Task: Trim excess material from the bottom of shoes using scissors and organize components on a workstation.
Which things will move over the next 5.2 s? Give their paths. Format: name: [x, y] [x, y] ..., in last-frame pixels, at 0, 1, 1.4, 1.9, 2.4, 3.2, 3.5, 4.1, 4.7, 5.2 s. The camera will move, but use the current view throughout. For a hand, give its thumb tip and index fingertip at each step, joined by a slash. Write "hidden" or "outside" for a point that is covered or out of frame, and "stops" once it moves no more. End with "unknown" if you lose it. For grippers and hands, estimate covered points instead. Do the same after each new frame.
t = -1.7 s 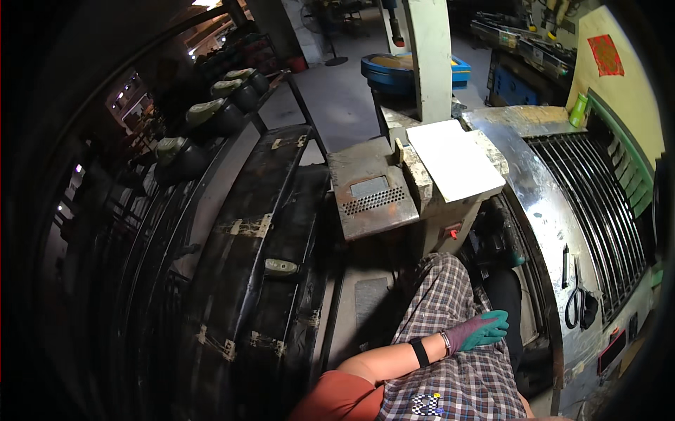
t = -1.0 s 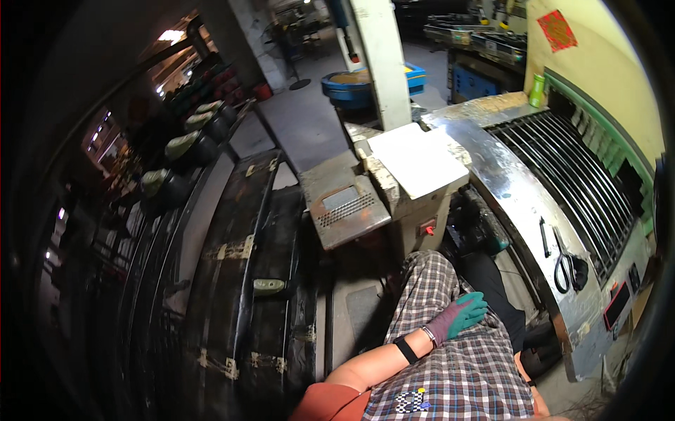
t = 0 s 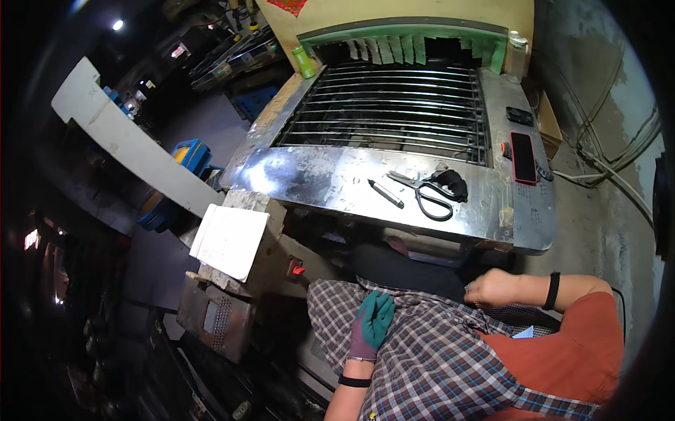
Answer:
large black-handled scissors: [424, 192] [439, 187] [440, 181] [422, 180] [422, 180] [422, 180] [422, 180] [422, 180] [427, 184] [433, 196]
silver and black marker pen: [386, 194] [386, 194] [386, 194] [384, 191] [391, 190] [413, 165] [448, 170] [456, 181] [441, 177] [448, 189]
left hand: [371, 303]/[378, 292] [380, 288]/[390, 282] [368, 290]/[379, 283] [369, 291]/[379, 280] [370, 290]/[380, 282] [365, 299]/[374, 293] [367, 300]/[375, 294] [361, 297]/[370, 294] stops
right hand: [481, 300]/[471, 298] [459, 198]/[450, 174] [462, 190]/[449, 166] [422, 191]/[406, 190] [413, 193]/[406, 186] [434, 170]/[430, 167] [456, 173]/[455, 175] [449, 196]/[453, 191] [438, 203]/[439, 184] [454, 218]/[444, 195]

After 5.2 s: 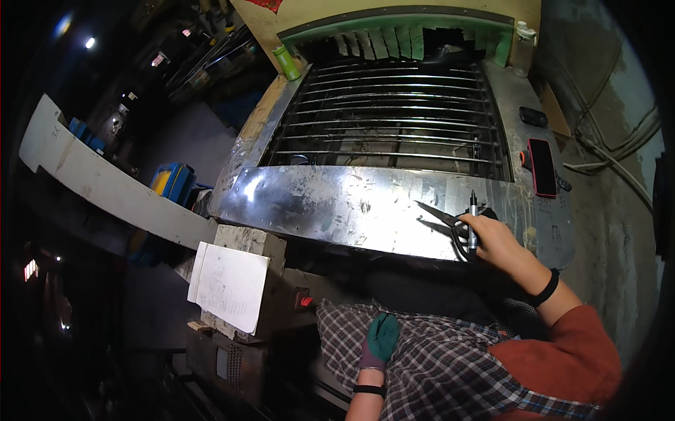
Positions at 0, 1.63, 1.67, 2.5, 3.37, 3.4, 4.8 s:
silver and black marker pen: [472, 219] [485, 226] [485, 226] [489, 219] [490, 221] [490, 221] [485, 221]
left hand: [376, 321]/[384, 314] [379, 273]/[364, 259] [390, 276]/[373, 261] [378, 317]/[373, 310] [332, 321]/[336, 312] [339, 330]/[345, 323] [343, 303]/[327, 295]

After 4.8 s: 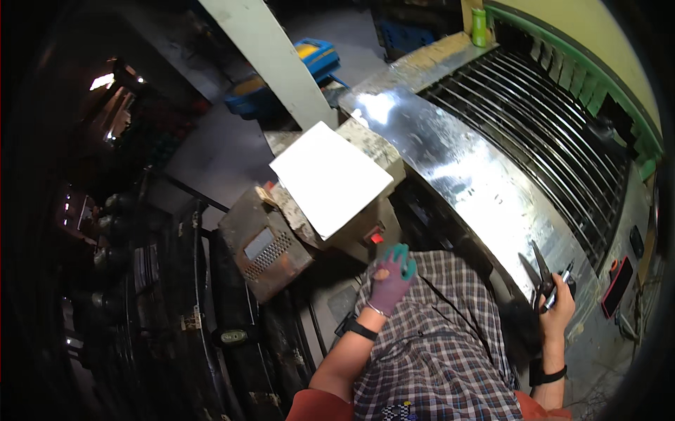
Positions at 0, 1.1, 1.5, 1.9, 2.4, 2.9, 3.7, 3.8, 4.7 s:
large black-handled scissors: [543, 279] [539, 272] [539, 276] [535, 280] [533, 279] [550, 293] [560, 325] [561, 326] [573, 318]
silver and black marker pen: [557, 287] [554, 278] [554, 281] [549, 289] [548, 284] [561, 299] [569, 335] [570, 337] [579, 329]
black shoe with white bottom on a green last: [605, 133] [605, 133] [605, 133] [605, 133] [605, 133] [605, 133] [605, 133] [605, 133] [583, 207]
left hand: [408, 265]/[399, 248] [348, 226]/[339, 212] [326, 186]/[310, 172] [318, 189]/[310, 177] [314, 188]/[300, 171] [492, 244]/[493, 215] [562, 185]/[560, 154] [567, 178]/[567, 147] [537, 238]/[528, 242]
right hand: [548, 293]/[556, 274] [546, 286]/[556, 267] [541, 293]/[552, 272] [535, 298]/[546, 280] [532, 298]/[542, 280] [545, 312]/[560, 294] [553, 341]/[569, 327] [553, 342]/[570, 329] [565, 334]/[580, 320]

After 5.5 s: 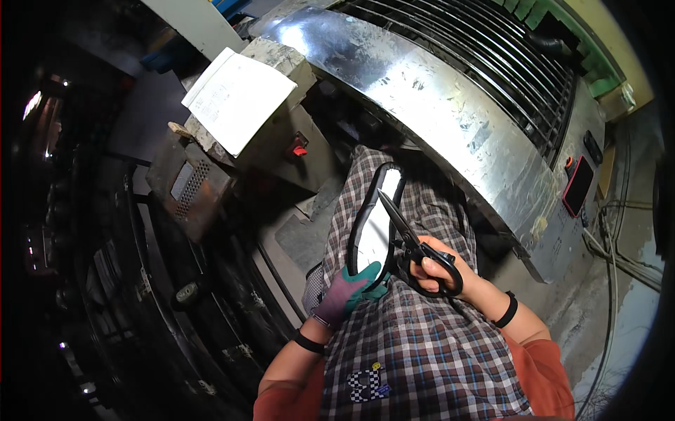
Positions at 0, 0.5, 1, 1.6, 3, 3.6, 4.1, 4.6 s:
large black-handled scissors: [411, 244] [402, 242] [398, 250] [416, 251] [456, 202] [421, 232] [385, 230] [399, 235]
silver and black marker pen: [437, 254] [427, 253] [427, 262] [443, 245] [467, 216] [438, 243] [405, 238] [414, 243]
black shoe with white bottom on a green last: [376, 226] [377, 222] [376, 223] [377, 224] [384, 226] [383, 249] [354, 254] [362, 240]
left hand: [373, 271]/[379, 262] [376, 271]/[380, 263] [373, 274]/[378, 261] [375, 277]/[379, 262] [368, 286]/[371, 256] [359, 270]/[352, 245] [367, 266]/[355, 241] [405, 277]/[376, 238]
right hand: [424, 261]/[408, 244] [411, 262]/[399, 243] [409, 275]/[399, 252] [455, 267]/[429, 246] [450, 223]/[449, 198] [420, 248]/[418, 227] [385, 252]/[382, 224] [393, 249]/[395, 227]

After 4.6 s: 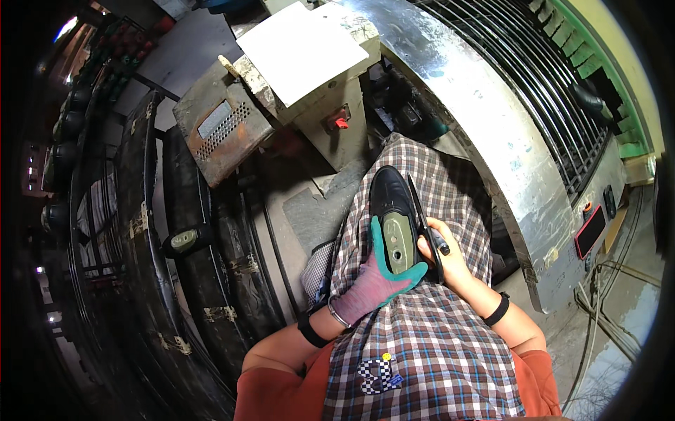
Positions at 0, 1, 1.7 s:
large black-handled scissors: [426, 229] [425, 219] [452, 227]
silver and black marker pen: [439, 241] [435, 229] [462, 233]
black shoe with white bottom on a green last: [394, 224] [203, 196] [278, 246]
left hand: [424, 272]/[403, 227] [235, 254]/[218, 228] [276, 256]/[280, 245]
right hand: [418, 242]/[422, 221] [417, 234]/[423, 215] [444, 244]/[453, 220]

